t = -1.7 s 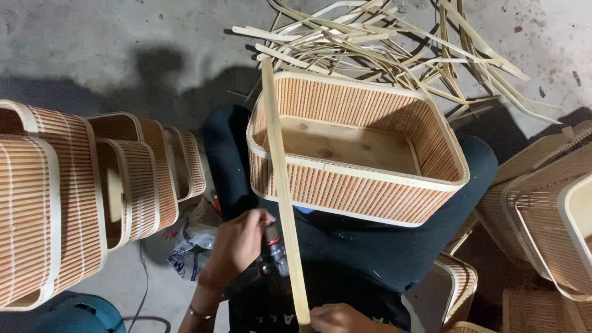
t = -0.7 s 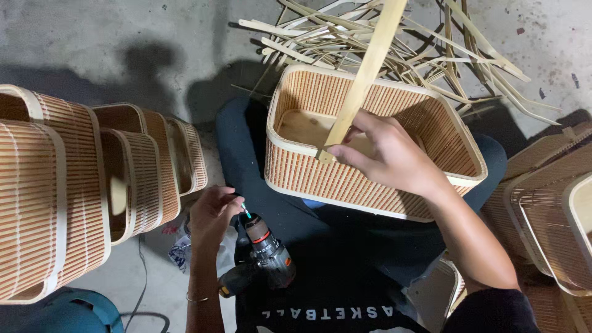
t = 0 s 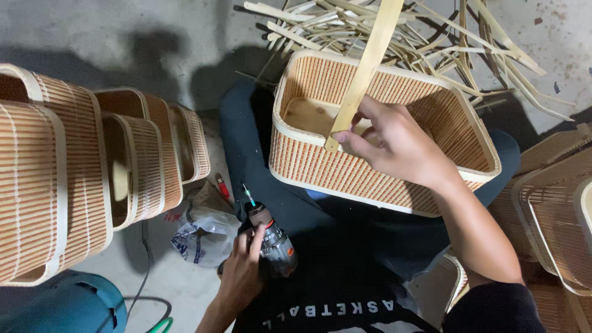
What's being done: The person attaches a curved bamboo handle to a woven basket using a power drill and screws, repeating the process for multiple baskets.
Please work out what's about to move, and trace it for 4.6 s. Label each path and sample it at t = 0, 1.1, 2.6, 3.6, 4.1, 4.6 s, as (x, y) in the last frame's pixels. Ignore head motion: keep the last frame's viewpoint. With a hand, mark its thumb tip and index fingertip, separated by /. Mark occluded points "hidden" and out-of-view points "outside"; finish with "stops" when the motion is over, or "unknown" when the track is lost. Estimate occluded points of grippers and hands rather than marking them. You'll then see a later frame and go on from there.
curved bamboo handle: (379, 42) (381, 51) (371, 54) (369, 53) (369, 50) (364, 52)
grey and orange cordless drill: (273, 242) (297, 272) (306, 269) (302, 266) (301, 263) (272, 251)
left hand: (259, 267)/(260, 225) (289, 225)/(315, 267) (292, 227)/(317, 256) (288, 225)/(317, 254) (278, 229)/(324, 249) (293, 271)/(258, 233)
right hand: (339, 137)/(336, 112) (338, 157)/(337, 124) (331, 161)/(337, 145) (333, 162)/(339, 146) (335, 162)/(339, 144) (330, 162)/(334, 146)

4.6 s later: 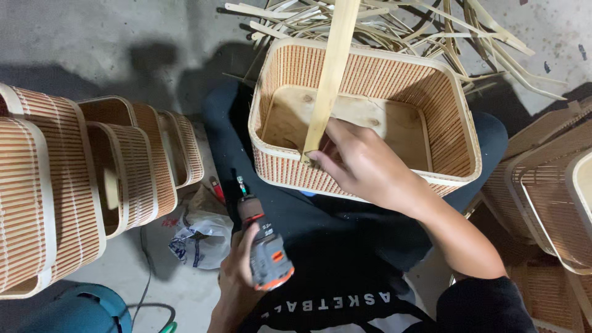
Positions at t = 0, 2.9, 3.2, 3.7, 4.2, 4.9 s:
woven bamboo basket: (363, 120) (346, 140) stops
curved bamboo handle: (340, 39) (309, 58) stops
curved bamboo handle: hidden (514, 100) outside (516, 106) (415, 136) (407, 134)
left hand: (287, 267)/(249, 231) (209, 217)/(204, 215) (202, 199)/(198, 195) (221, 182)/(215, 176) (231, 184)/(225, 183) (235, 191)/(226, 192)
right hand: (315, 155)/(318, 139) (488, 113)/(481, 108) outside (380, 278)/(393, 260) (315, 301)/(321, 286) (329, 274)/(327, 263)

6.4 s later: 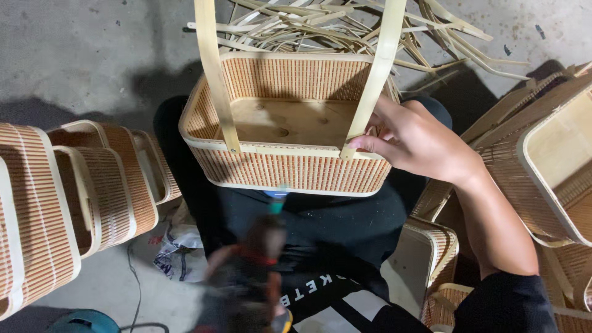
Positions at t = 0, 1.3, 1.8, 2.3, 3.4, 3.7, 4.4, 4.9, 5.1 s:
woven bamboo basket: (289, 125) (288, 123) (287, 125) (285, 125) (287, 125) (294, 141) (319, 145) (341, 201) (353, 193)
curved bamboo handle: (208, 44) (208, 44) (208, 44) (208, 44) (208, 44) (208, 44) outside outside outside
curved bamboo handle: (386, 46) (382, 39) (382, 41) (384, 43) (387, 34) outside stops
grey and orange cordless drill: (254, 277) (346, 273) (350, 272) (348, 273) (305, 283) (246, 261) (234, 251) stops
left hand: (233, 247)/(269, 252) (354, 293)/(328, 223) (359, 295)/(332, 223) (356, 283)/(330, 224) (298, 282)/(292, 241) (262, 276)/(239, 236) (222, 237)/(173, 185) outside outside
right hand: (356, 149)/(356, 116) (352, 152)/(351, 128) (351, 154)/(347, 127) (352, 154)/(348, 130) (356, 152)/(354, 122) (377, 148)/(404, 102) (255, 125)/(282, 124) (417, 135)/(432, 147) (453, 119)/(461, 135)

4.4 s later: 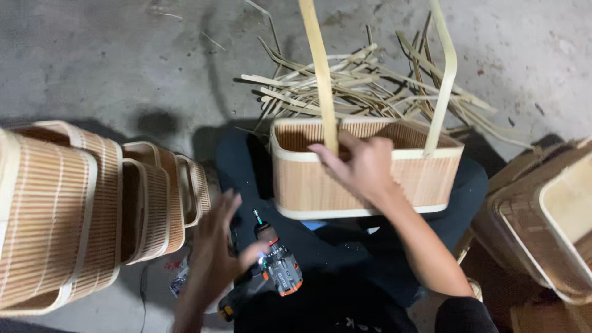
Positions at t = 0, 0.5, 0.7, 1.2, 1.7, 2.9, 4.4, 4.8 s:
woven bamboo basket: (365, 168) (381, 218) (387, 215) (405, 202) (400, 205) (337, 172) (335, 167) (334, 167)
curved bamboo handle: (316, 46) (328, 30) (342, 32) (401, 35) (406, 35) (417, 96) (404, 95) (404, 94)
left hand: (269, 249)/(234, 197) (169, 10)/outside (188, 46)/(193, 44) (279, 160)/(284, 151) (313, 176)/(318, 163) (383, 180)/(380, 173) (383, 170)/(379, 152) (223, 225)/(221, 221)
right hand: (314, 149)/(333, 150) (447, 163)/(458, 175) (474, 153)/(479, 168) (512, 129)/(475, 153) (492, 125)/(464, 148) (389, 171)/(393, 161) (373, 189)/(386, 176) (374, 190)/(385, 178)

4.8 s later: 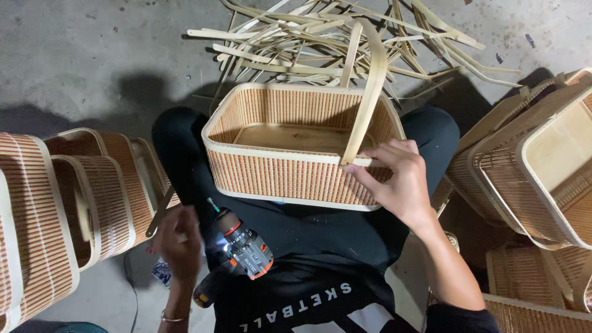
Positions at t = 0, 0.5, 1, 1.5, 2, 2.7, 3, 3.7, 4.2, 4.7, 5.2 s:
woven bamboo basket: (303, 146) (300, 145) (306, 144) (315, 145) (314, 147) (305, 142) (308, 144) (306, 141) (307, 136) (305, 131) (303, 129)
curved bamboo handle: (377, 57) (373, 55) (380, 53) (389, 53) (387, 62) (379, 57) (383, 56) (389, 67) (390, 63) stops
grey and orange cordless drill: (246, 249) (246, 249) (246, 249) (246, 249) (246, 249) (247, 246) (251, 246) (322, 284) (344, 280) (348, 279) (350, 281)
left hand: (191, 214)/(188, 210) (203, 245)/(197, 254) (198, 244)/(193, 249) (184, 244)/(183, 238) (209, 194)/(197, 189) (238, 279)/(250, 234) (255, 268)/(243, 230) (311, 265)/(326, 260) (342, 297)/(331, 258) (351, 287)/(339, 254) (354, 286)/(339, 253)
right hand: (350, 170)/(363, 155) (348, 172)/(362, 156) (351, 172)/(365, 157) (356, 175)/(367, 160) (355, 180)/(369, 164) (350, 181)/(364, 165) (352, 177)/(361, 159) (354, 185)/(360, 170) (355, 185)/(362, 171) stops

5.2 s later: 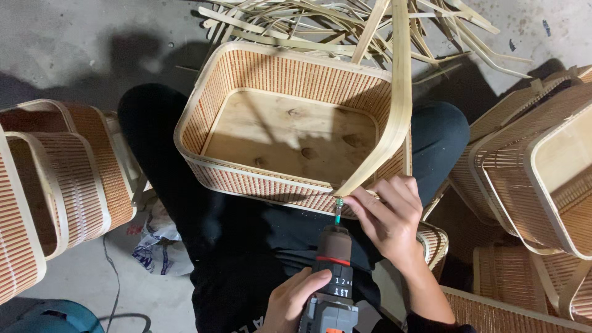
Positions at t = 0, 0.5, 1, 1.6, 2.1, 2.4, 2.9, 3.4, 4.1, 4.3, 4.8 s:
woven bamboo basket: (292, 130) (294, 130) (293, 129) (301, 135) (314, 149) (317, 145) (333, 150) (328, 149) (335, 140) (335, 143) (328, 145)
curved bamboo handle: (401, 63) (401, 65) (404, 66) (413, 71) (458, 73) stops
curved bamboo handle: (138, 198) (138, 198) (138, 198) (138, 198) (142, 172) (143, 160) (146, 15) (208, 30) (372, 68) (332, 54) (344, 41)
grey and orange cordless drill: (331, 298) (333, 298) (333, 299) (288, 302) (256, 238) stops
left hand: (336, 302)/(322, 267) (337, 307)/(320, 272) (340, 304)/(323, 270) (290, 301)/(284, 266) (239, 278)/(221, 238) (113, 191)/(132, 176) outside unknown
right hand: (344, 202)/(353, 187) (344, 202)/(349, 182) (349, 197)/(350, 178) (363, 189)/(366, 180) (283, 196)/(297, 171) (286, 185)/(305, 175) (301, 183)/(324, 173) (289, 182)/(317, 170) (303, 179)/(305, 144) (298, 173)/(297, 144) (302, 160)/(304, 143)

